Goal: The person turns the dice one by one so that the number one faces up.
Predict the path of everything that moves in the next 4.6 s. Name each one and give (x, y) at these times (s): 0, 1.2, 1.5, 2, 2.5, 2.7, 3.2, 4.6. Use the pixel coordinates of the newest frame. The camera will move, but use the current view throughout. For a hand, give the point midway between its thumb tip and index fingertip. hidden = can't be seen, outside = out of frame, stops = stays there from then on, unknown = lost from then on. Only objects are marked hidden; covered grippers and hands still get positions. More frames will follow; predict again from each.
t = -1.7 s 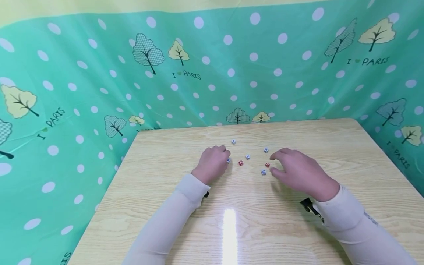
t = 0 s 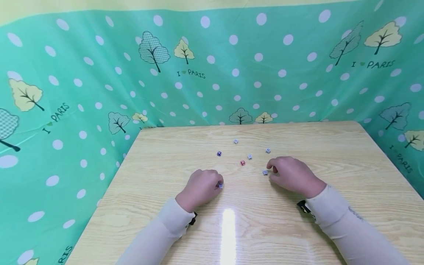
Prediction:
small white die: (221, 185) (223, 200) stops
small white die: (265, 173) (267, 177) (268, 185) (270, 190) stops
left hand: (217, 187) (218, 203) stops
right hand: (269, 174) (267, 182) (269, 190) (270, 194) stops

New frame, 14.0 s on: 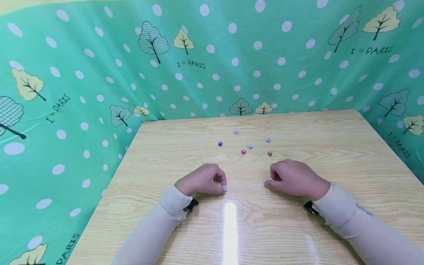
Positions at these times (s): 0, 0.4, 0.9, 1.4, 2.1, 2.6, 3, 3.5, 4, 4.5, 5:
small white die: (272, 180) (272, 180) (273, 180) (271, 180) (270, 182) (271, 181) (272, 181) (281, 174) (292, 166) (301, 162) (308, 160)
right hand: (271, 185) (272, 185) (273, 184) (272, 184) (269, 185) (271, 185) (272, 185) (282, 178) (293, 171) (301, 165) (308, 163)

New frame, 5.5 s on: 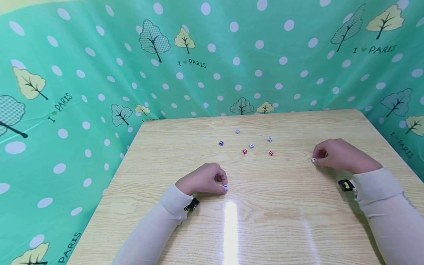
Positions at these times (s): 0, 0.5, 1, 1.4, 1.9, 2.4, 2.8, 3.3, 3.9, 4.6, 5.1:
small red die: (271, 153) (271, 153) (271, 153) (271, 153) (271, 154) (271, 154) (273, 160) (274, 175) (275, 188) stops

